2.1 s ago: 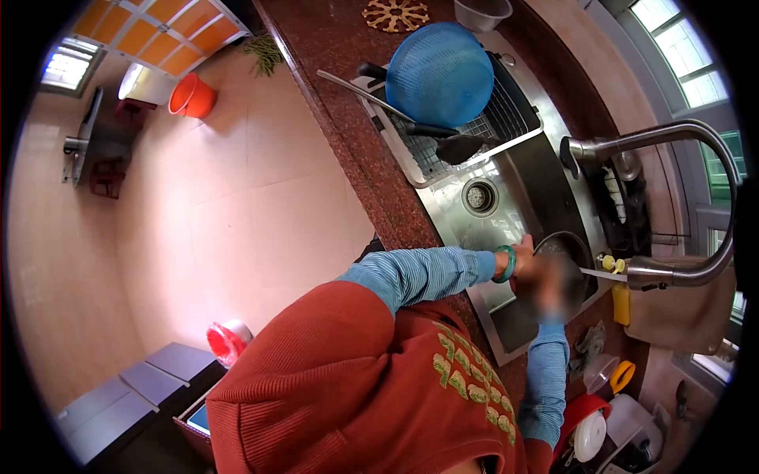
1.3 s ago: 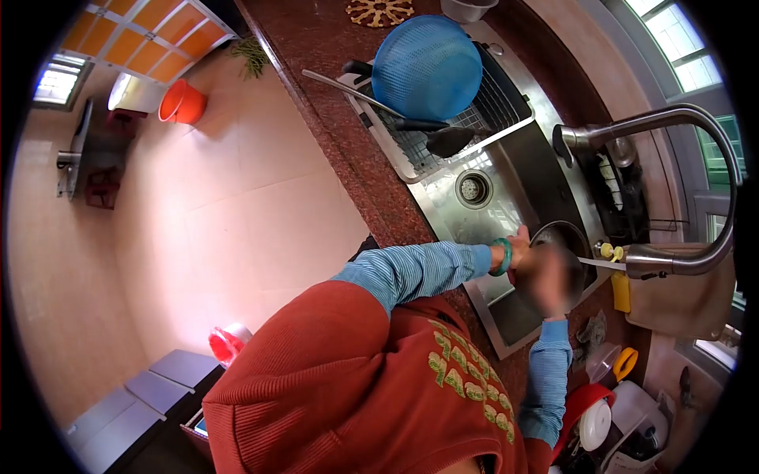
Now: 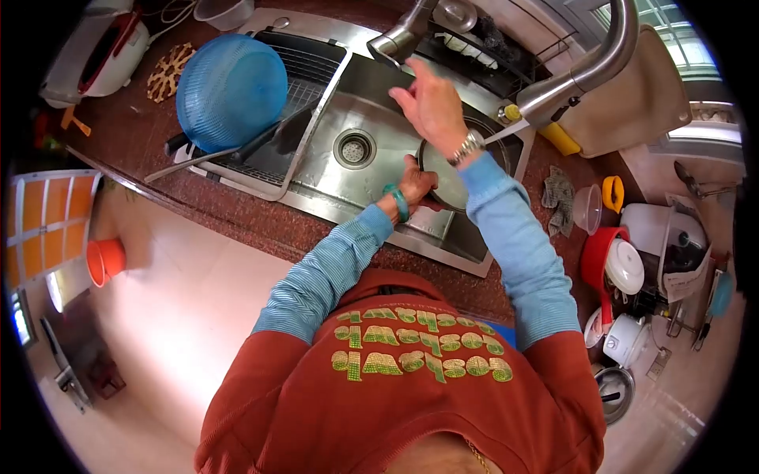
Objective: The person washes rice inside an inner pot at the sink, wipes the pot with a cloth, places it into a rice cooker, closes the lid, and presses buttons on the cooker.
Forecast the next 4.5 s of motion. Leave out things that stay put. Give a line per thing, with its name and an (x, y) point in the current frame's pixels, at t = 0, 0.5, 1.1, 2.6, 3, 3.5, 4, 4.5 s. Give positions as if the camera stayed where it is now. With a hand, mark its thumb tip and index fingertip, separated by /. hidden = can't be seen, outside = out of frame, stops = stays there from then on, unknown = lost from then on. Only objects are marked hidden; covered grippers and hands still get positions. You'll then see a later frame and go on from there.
dark inner pot with rice: (463, 164) (445, 162) (418, 158) (417, 171) (418, 169) (416, 169) (414, 166) (410, 163)
left hand: (439, 179)/(422, 163) (423, 180)/(407, 162) (400, 186)/(405, 179) (405, 195)/(414, 189) (404, 195)/(414, 189) stops
right hand: (399, 89)/(409, 74) (400, 42)/(410, 43) (465, 151)/(471, 136) (454, 150)/(453, 131) unknown

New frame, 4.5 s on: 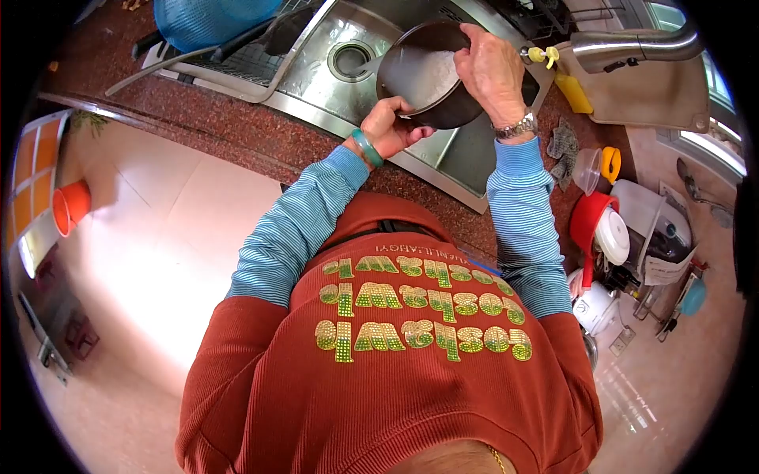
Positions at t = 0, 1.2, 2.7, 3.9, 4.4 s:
right hand: (462, 49)/(469, 41) (446, 41)/(445, 18) (438, 33)/(440, 27) (431, 33)/(434, 23) (431, 32)/(437, 27)

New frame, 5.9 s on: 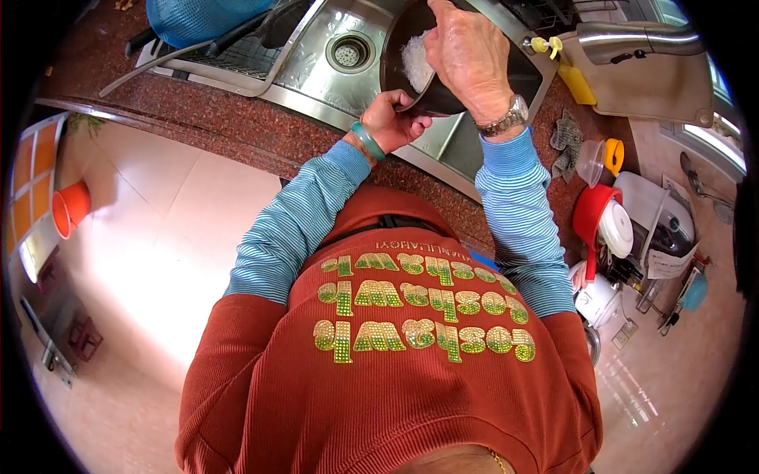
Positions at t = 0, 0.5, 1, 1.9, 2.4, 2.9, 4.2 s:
dark inner pot with rice: (432, 57) (433, 58) (449, 74) (492, 59) (487, 71) (502, 78) (490, 83)
left hand: (408, 99)/(423, 101) (408, 99)/(419, 101) (420, 96)/(413, 82) (450, 57)/(453, 61) (458, 75)/(449, 58) (466, 86)/(469, 91) (459, 88)/(463, 91)
right hand: (436, 27)/(440, 13) (435, 27)/(437, 15) (517, 91)/(522, 82) outside (512, 143)/(509, 140) (558, 166)/(575, 162) (560, 150)/(560, 150)

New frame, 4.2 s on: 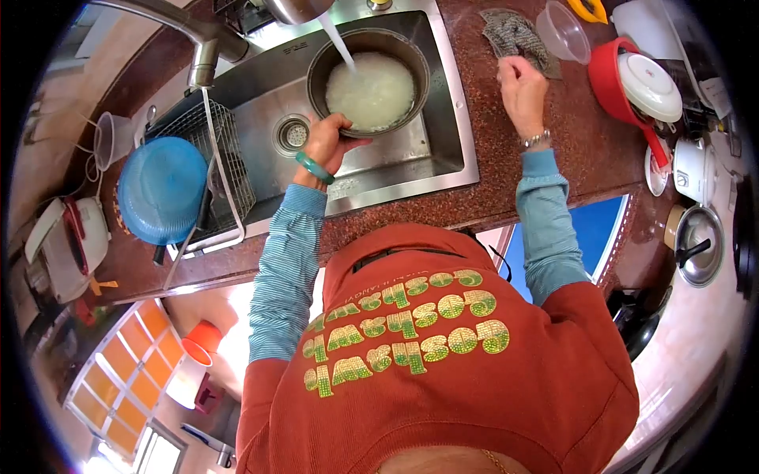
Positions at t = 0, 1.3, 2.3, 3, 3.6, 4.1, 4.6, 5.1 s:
dark inner pot with rice: (368, 83) (360, 88) (364, 90) (372, 91) (299, 135) (231, 249) (186, 390) (202, 385)
left hand: (345, 119)/(354, 114) (332, 123)/(340, 115) (327, 124)/(335, 114) (327, 125)/(334, 113) (296, 179)/(306, 166) (248, 299)/(237, 283) (209, 408)/(204, 397) (218, 396)/(218, 391)
right hand: (500, 64)/(503, 62) (213, 106)/(219, 90) (204, 91)/(211, 86) (197, 71)/(204, 68) (423, 56)/(391, 73) (337, 123)/(334, 124) (222, 252)/(216, 246) (152, 365)/(150, 363)

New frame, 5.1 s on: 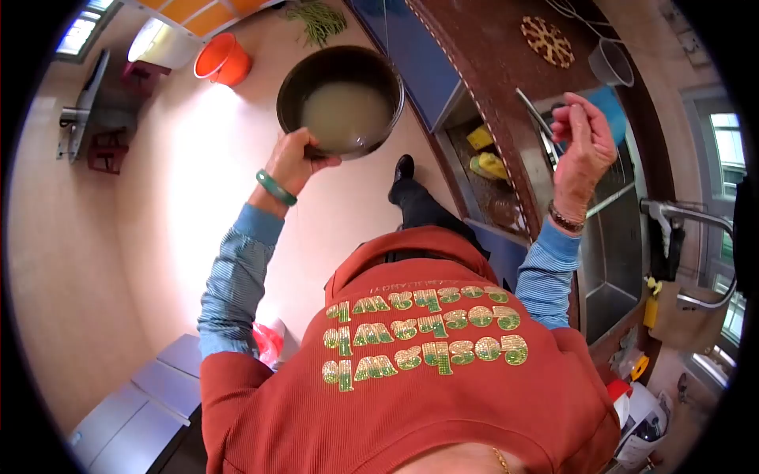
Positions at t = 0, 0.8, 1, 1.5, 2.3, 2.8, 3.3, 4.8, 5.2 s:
dark inner pot with rice: (340, 102) outside outside outside outside outside outside outside outside
left hand: (314, 135)/(323, 135) outside outside outside outside outside outside outside outside
right hand: (577, 107)/(569, 96) outside unknown

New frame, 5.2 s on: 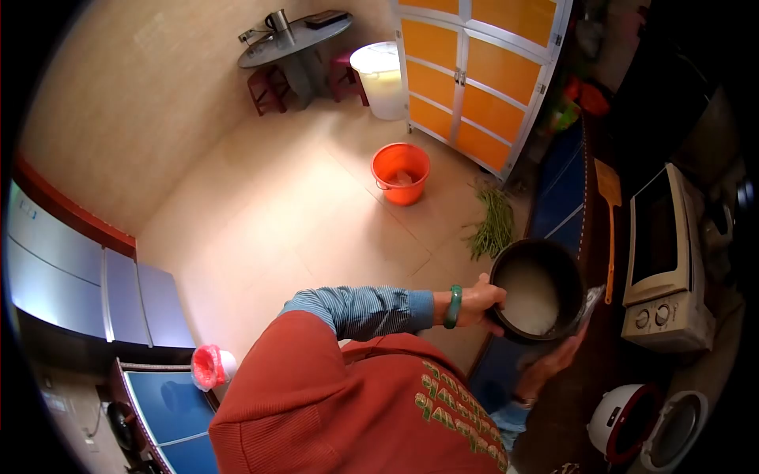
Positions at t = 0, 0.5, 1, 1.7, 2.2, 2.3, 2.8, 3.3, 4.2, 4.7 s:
dark inner pot with rice: (536, 290) (518, 288) (516, 270) (505, 282) (522, 299) (518, 303) (519, 370) (538, 402) (535, 443) (556, 428)
grey striped cloth: (586, 308) (487, 242) (519, 344) (511, 346) (506, 347) (515, 353) (540, 400) (505, 449) (522, 467) (508, 437)
left hand: (503, 302)/(506, 286) (478, 285)/(484, 279) (479, 271)/(483, 256) (460, 304)/(464, 286) (487, 298)/(487, 298) (482, 296)/(485, 300) (503, 341)/(506, 354) (525, 376)/(525, 386) (526, 419)/(524, 427) (547, 406)/(542, 414)
right hand: (575, 339)/(587, 317) (519, 301)/(501, 286) (546, 339)/(539, 318) (528, 301)/(513, 279) (526, 362)/(527, 339) (533, 361)/(537, 351) (561, 389)/(568, 375) (511, 460)/(524, 448) (525, 466)/(541, 459) (527, 448)/(537, 421)

